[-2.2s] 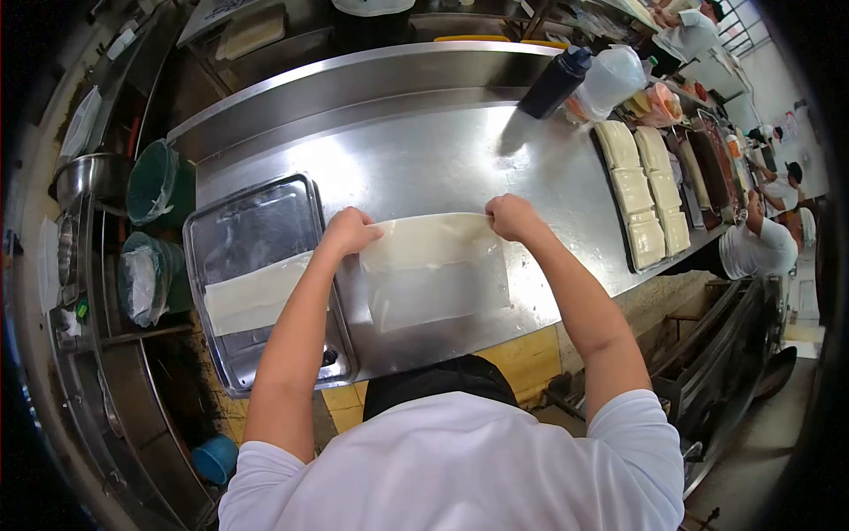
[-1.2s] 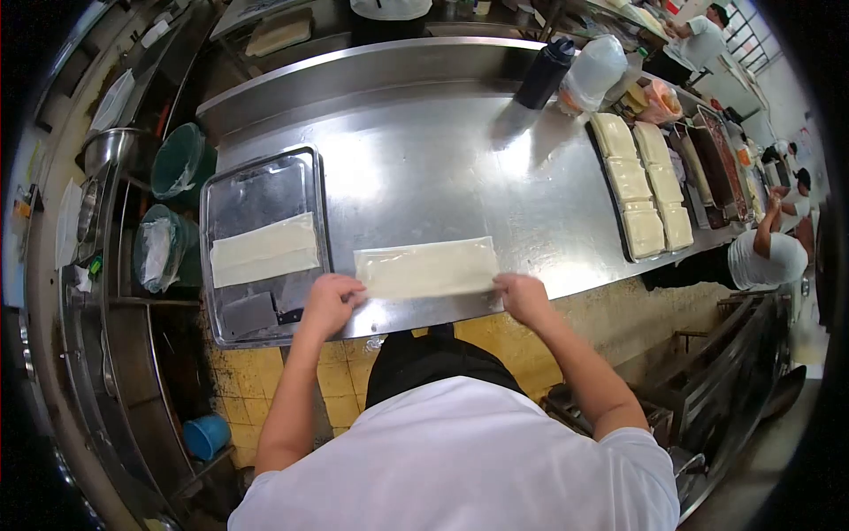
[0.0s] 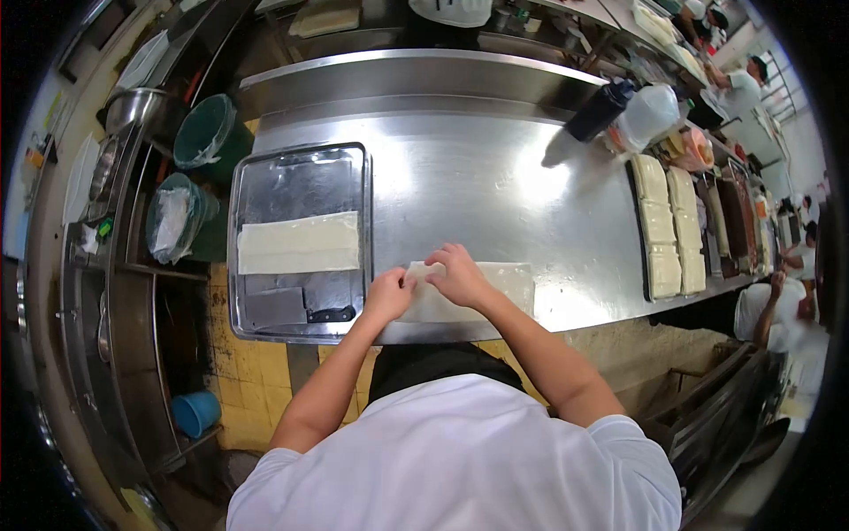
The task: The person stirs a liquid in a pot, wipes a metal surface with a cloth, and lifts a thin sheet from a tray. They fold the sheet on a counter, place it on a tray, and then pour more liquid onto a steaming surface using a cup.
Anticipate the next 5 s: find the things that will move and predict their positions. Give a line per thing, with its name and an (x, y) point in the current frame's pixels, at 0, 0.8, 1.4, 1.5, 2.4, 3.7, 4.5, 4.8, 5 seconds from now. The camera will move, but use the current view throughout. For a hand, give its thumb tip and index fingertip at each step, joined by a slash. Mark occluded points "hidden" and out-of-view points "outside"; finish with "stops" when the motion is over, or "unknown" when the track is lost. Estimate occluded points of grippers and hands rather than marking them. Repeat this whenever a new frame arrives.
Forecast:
thin white rice noodle sheet: (467, 291) (524, 295) (502, 283) (445, 282) (286, 243) (286, 244) (296, 251) stops
left hand: (414, 280)/(407, 282) (556, 274)/(540, 276) (518, 243)/(497, 251) (385, 234)/(374, 245) (229, 228)/(233, 231) (238, 252)/(224, 238) (385, 348)/(384, 322) (459, 399)/(465, 376) (508, 437)/(520, 418)
right hand: (429, 278)/(430, 266) (535, 306)/(543, 290) (535, 301)/(521, 284) (509, 298)/(497, 286) (330, 228)/(328, 225) (338, 237)/(351, 226) (402, 347)/(410, 332) (481, 404)/(487, 391) (526, 439)/(525, 434)

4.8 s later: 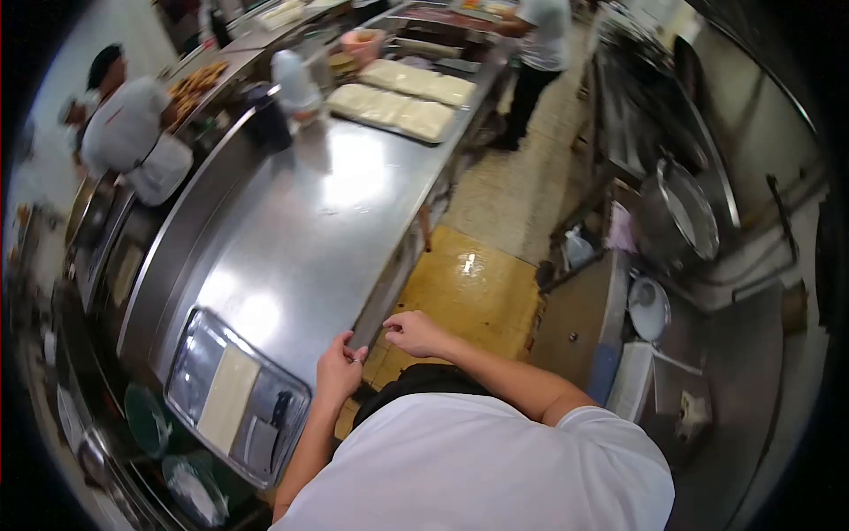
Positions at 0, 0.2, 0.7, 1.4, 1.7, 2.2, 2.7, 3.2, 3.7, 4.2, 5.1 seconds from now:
long-handled metal ladle: hidden (661, 180) (661, 180) (674, 176) (679, 187) (687, 206) (695, 227) (680, 230) (695, 242) (688, 237) (691, 246)
left hand: (365, 350)/(351, 335) (433, 327)/(421, 308) (565, 271)/(574, 250) (627, 195)/(634, 189) (665, 190)/(673, 185) (668, 199)/(671, 196) stops
right hand: (388, 335)/(388, 325) (450, 313)/(453, 311) (581, 259)/(583, 251) (678, 157)/(680, 151) (705, 159)/(705, 162) (703, 188)/(702, 193) (713, 221)/(711, 223) (695, 241)/(699, 241) (722, 235)/(725, 244) (700, 248)/(703, 250) (706, 250)/(707, 252)

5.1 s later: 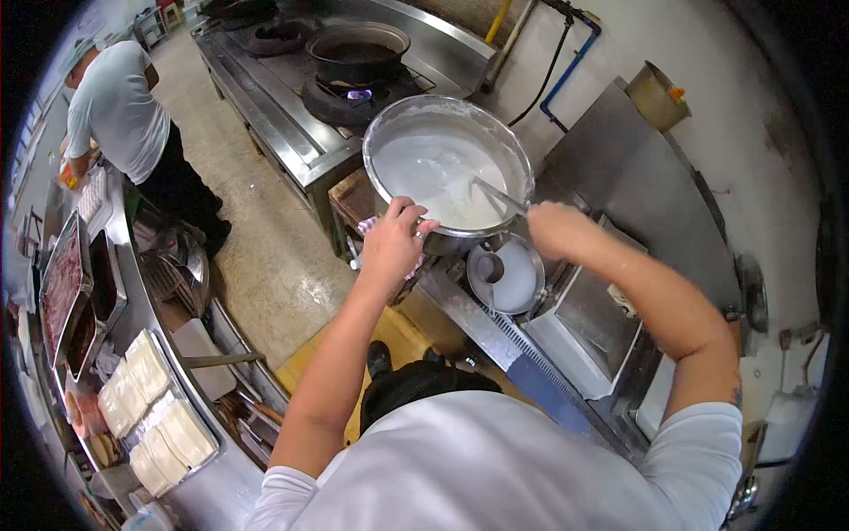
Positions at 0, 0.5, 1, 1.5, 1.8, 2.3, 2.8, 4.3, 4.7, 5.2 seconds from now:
long-handled metal ladle: (496, 196) (471, 207) (522, 215) (507, 211) (511, 205) (505, 183) (487, 210) (491, 226) (482, 213) (490, 199)
right hand: (541, 233)/(542, 224) (510, 244)/(511, 241) (554, 219)/(569, 220) (536, 229)/(547, 245) (549, 242)/(549, 260) (538, 259)/(543, 248) (542, 265)/(543, 259) (524, 223)/(538, 231) (516, 238)/(521, 257) (518, 288)/(518, 272)

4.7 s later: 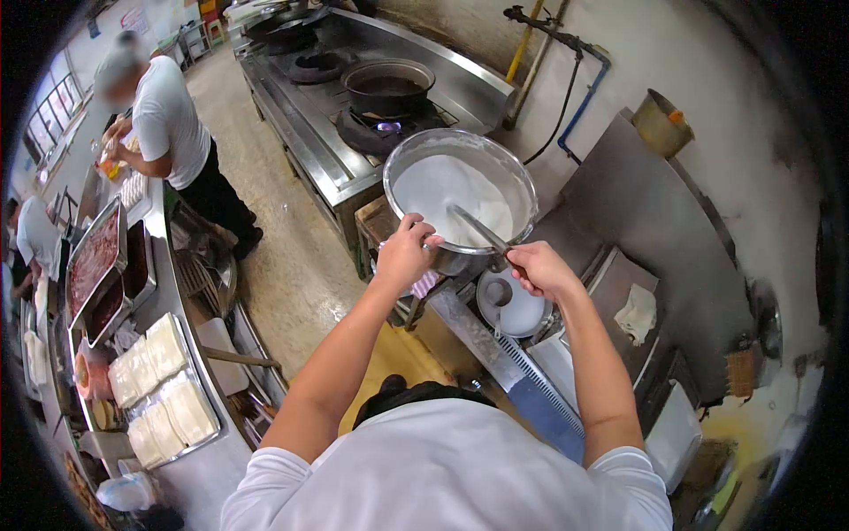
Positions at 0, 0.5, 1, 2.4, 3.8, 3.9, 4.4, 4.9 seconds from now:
long-handled metal ladle: (480, 230) (490, 219) (493, 215) (486, 244) (486, 244) (486, 244) hidden hidden
steel steamer lid: (621, 316) (621, 316) (621, 316) (656, 338) (699, 326) (702, 343) outside outside
white cloth: (637, 313) (637, 313) (637, 313) (654, 319) (699, 314) (695, 323) (397, 485) (206, 530)
left hand: (436, 239)/(431, 233) (439, 238)/(432, 233) (437, 239)/(432, 231) (592, 388)/(594, 378) (506, 420)/(507, 410) (492, 430)/(493, 420) (338, 522)/(333, 513) outside
right hand: (510, 252)/(513, 269) (511, 300)/(514, 286) (509, 280)/(518, 263) (652, 340)/(654, 339) (692, 331)/(696, 335) (689, 344)/(692, 349) (424, 491)/(454, 490) (220, 525)/(217, 520)

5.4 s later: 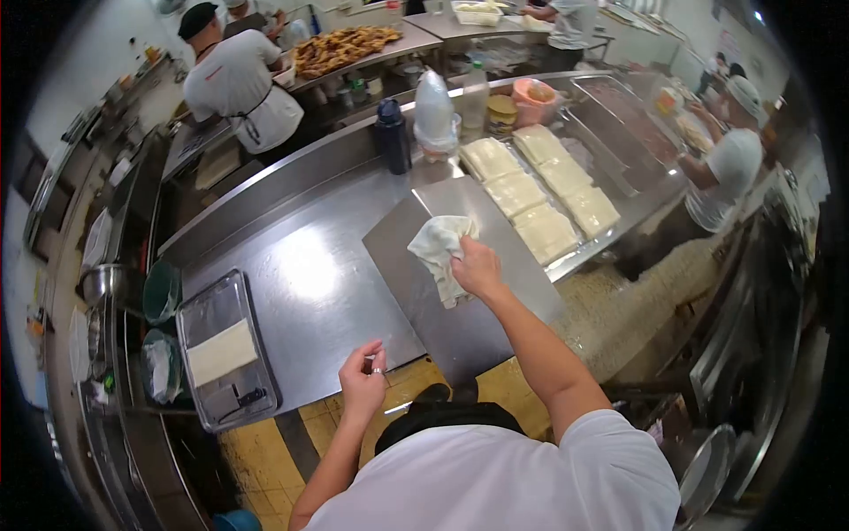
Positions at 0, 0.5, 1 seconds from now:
steel steamer lid: (458, 276) (442, 260) (425, 257)
white cloth: (443, 252) (436, 231) (425, 230)
left hand: (382, 353)/(380, 344) (372, 362)/(367, 354) (382, 334)/(382, 323)
right hand: (457, 256)/(464, 250) (447, 232)/(455, 225) (431, 272)/(437, 252)

